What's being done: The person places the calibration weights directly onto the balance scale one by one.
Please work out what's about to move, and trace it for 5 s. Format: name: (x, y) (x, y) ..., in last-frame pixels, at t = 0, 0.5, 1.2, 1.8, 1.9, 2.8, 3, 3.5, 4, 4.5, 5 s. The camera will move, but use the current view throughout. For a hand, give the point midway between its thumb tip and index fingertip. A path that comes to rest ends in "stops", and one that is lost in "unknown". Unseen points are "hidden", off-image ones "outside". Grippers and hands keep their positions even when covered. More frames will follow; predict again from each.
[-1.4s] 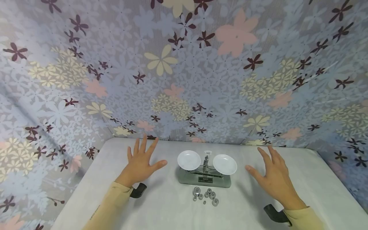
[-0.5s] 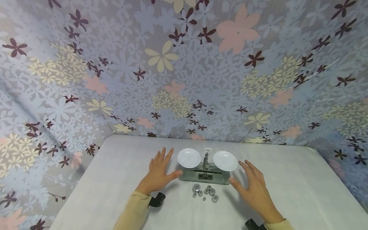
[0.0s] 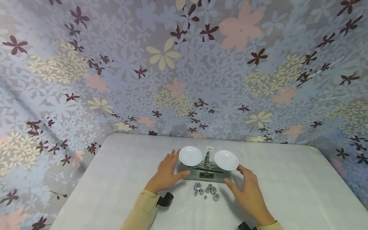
medium steel calibration weight: (213, 190) (213, 190) (213, 190) (213, 190) (213, 190) (213, 190) (213, 190) (214, 188) (215, 185) (216, 183) (219, 178)
left hand: (188, 160) (195, 161) (196, 165) (193, 166) stops
right hand: (234, 171) (222, 179) (215, 185) (217, 188) (216, 188) (218, 186) (219, 185) (219, 184) (219, 181) (221, 179) (224, 175)

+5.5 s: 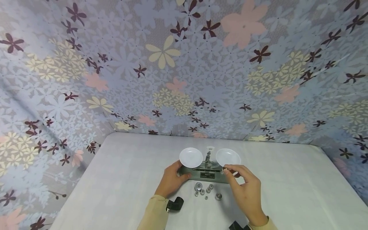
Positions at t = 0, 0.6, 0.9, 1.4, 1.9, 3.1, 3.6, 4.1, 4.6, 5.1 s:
medium steel calibration weight: (224, 171) (225, 162) (227, 160) (229, 158) (231, 158) stops
right hand: (229, 167) (231, 159) (232, 156) (234, 155) (236, 155) (238, 156) (238, 155) (239, 153) (237, 155) (231, 159)

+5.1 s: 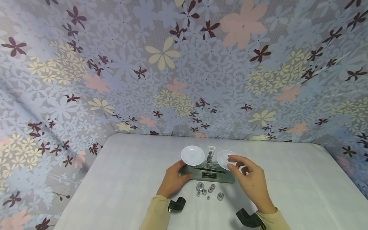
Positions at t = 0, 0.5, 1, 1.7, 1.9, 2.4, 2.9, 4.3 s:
right hand: (232, 159) (225, 168) (221, 176) (221, 186) (221, 190) (224, 195) (224, 195) (222, 188)

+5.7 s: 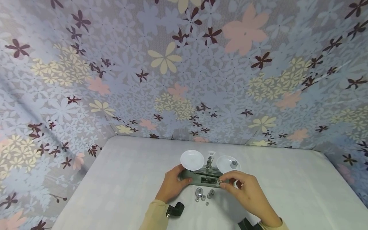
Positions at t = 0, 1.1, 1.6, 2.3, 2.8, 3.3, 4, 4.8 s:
medium steel calibration weight: (220, 183) (221, 171) (222, 167) (224, 165) (224, 164) (224, 162) stops
right hand: (223, 181) (227, 169) (229, 165) (230, 163) (230, 161) (229, 160) (230, 158) (228, 160)

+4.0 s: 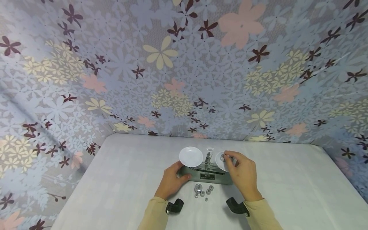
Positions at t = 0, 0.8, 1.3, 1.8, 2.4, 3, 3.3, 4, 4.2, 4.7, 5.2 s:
right hand: (228, 154) (226, 156) (223, 162) (217, 169) (211, 178) (212, 181) (213, 182) (214, 186) stops

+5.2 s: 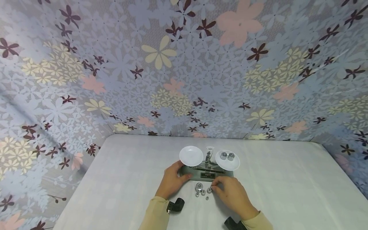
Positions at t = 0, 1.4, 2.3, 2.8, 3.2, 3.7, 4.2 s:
small steel calibration weight: (212, 187) (213, 182) (219, 173) (223, 169) (225, 166) (227, 164) (229, 163)
right hand: (216, 187) (217, 180) (224, 172) (228, 167) (230, 165) (232, 162) (234, 161)

